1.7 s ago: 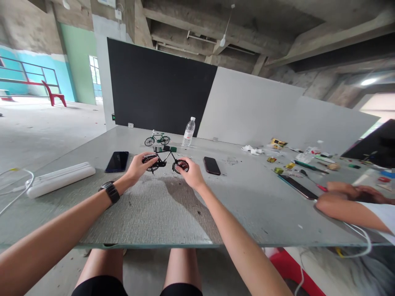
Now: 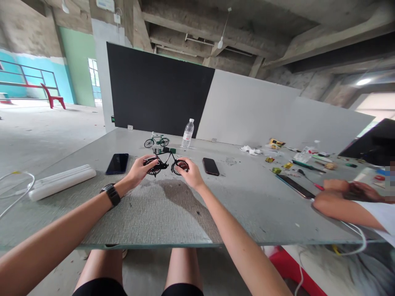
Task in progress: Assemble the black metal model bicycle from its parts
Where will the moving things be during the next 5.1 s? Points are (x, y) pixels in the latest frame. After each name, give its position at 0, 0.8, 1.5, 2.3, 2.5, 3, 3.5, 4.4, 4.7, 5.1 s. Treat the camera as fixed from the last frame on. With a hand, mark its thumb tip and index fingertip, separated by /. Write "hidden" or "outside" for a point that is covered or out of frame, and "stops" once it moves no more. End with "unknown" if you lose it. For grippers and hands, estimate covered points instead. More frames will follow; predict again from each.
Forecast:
left hand: (159, 160)/(158, 158) (158, 161)/(159, 160) (157, 163)/(157, 163) (156, 166)/(155, 168) (155, 166)/(155, 168) (155, 167)/(157, 168) (154, 169)/(156, 170) (153, 160)/(154, 164) stops
right hand: (175, 167)/(177, 162) (177, 166)/(176, 162) (176, 169)/(175, 165) (175, 171)/(173, 167) (174, 171)/(172, 169) (174, 172)/(173, 168) (174, 171)/(172, 169) (172, 167)/(169, 165) (164, 164)/(172, 153) (165, 159)/(169, 150)

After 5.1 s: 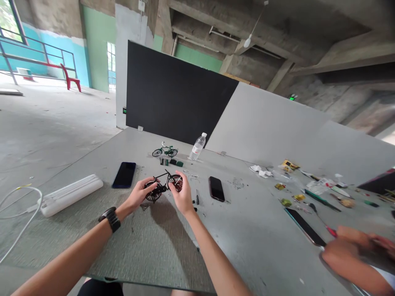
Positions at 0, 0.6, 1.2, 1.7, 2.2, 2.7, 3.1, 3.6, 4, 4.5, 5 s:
black metal model bicycle: (163, 185) (168, 187) (169, 189) (168, 192) (167, 195) (169, 198) (167, 194) (167, 194) (170, 197) (168, 199) (168, 200)
left hand: (158, 183)/(160, 182) (161, 185)/(163, 182) (166, 187)/(169, 185) (165, 188)/(166, 194) (166, 189)/(167, 196) (167, 191)/(167, 197) (165, 187)/(164, 193) (164, 188)/(164, 193) (166, 193)/(167, 192) (164, 189)/(166, 194) (166, 190)/(168, 198)
right hand: (170, 183)/(176, 172) (176, 184)/(175, 187) (177, 187)/(179, 184) (175, 191)/(176, 189) (176, 199)/(178, 182) (177, 198)/(185, 182) (175, 200)/(183, 186) (179, 199)/(183, 183) (179, 195)/(177, 197) stops

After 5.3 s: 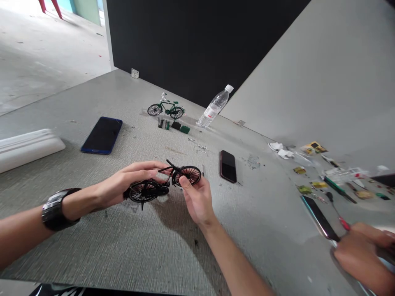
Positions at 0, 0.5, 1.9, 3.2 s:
black metal model bicycle: (164, 183) (159, 191) (144, 211) (141, 193)
left hand: (160, 171)/(170, 171) (157, 183)/(172, 176) (165, 206)/(176, 184) (159, 187)/(164, 170)
right hand: (180, 177)/(179, 173) (179, 181)/(178, 175) (175, 187)/(169, 180) (170, 179)/(173, 154)

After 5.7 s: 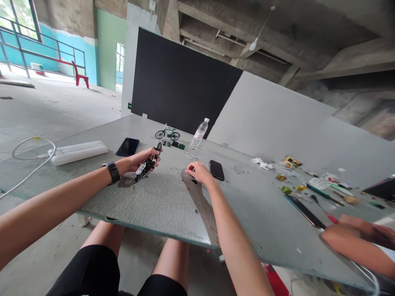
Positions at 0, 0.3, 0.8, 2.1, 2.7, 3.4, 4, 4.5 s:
black metal model bicycle: (148, 164) (148, 163) (150, 164) (145, 169) stops
left hand: (160, 154)/(162, 152) (161, 154)/(162, 152) (162, 154)/(162, 153) (166, 162)/(162, 165) stops
right hand: (187, 171)/(188, 172) (184, 168)/(184, 169) (186, 160)/(184, 155) (168, 156)/(160, 154) (167, 158)/(159, 156) (167, 160)/(158, 158) (164, 158)/(163, 155) (165, 159)/(163, 156)

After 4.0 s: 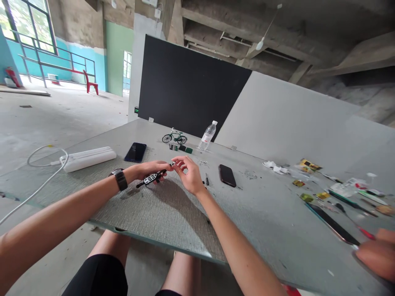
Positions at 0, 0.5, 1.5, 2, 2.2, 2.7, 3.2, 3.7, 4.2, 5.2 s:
black metal model bicycle: (154, 177) (154, 177) (156, 175) (156, 174) (157, 174) (161, 176) (161, 177) (161, 179) (162, 178) (159, 174)
small silver bicycle part: (172, 164) (172, 164) (168, 157) (165, 154) (166, 155) (171, 157) (172, 158) (173, 160) (172, 159) (169, 157)
left hand: (175, 170)/(170, 171) (175, 170)/(172, 171) (166, 162)/(170, 169) (163, 157)/(171, 166) (163, 157)/(173, 166) (168, 162)/(176, 164) (169, 162)/(178, 160) (173, 162)/(180, 159) (175, 165)/(179, 162) (173, 163)/(175, 159)
right hand: (173, 165)/(172, 161) (173, 166)/(171, 163) (170, 167)/(168, 156) (169, 166)/(172, 151) (170, 166)/(172, 152) (171, 163)/(173, 153) (172, 163)/(173, 153) (174, 164)/(173, 158) (174, 164)/(172, 155) (174, 172)/(172, 154)

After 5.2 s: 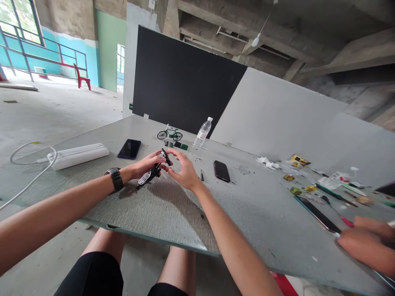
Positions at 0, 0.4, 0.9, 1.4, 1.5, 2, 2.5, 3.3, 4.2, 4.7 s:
left hand: (167, 159)/(170, 155) (170, 162)/(172, 154) (171, 164)/(175, 154) (170, 164)/(176, 158) (170, 164)/(176, 157) (170, 163)/(175, 156) (155, 157)/(171, 162) (168, 160)/(173, 153) (166, 157)/(167, 152) (166, 156)/(167, 152)
right hand: (168, 168)/(166, 150) (169, 160)/(165, 154) (170, 161)/(167, 152) (171, 161)/(164, 158) (171, 161)/(165, 158) (170, 161)/(163, 157) (178, 160)/(171, 150) (200, 172)/(206, 177) (195, 170)/(192, 172) (196, 173)/(191, 175)

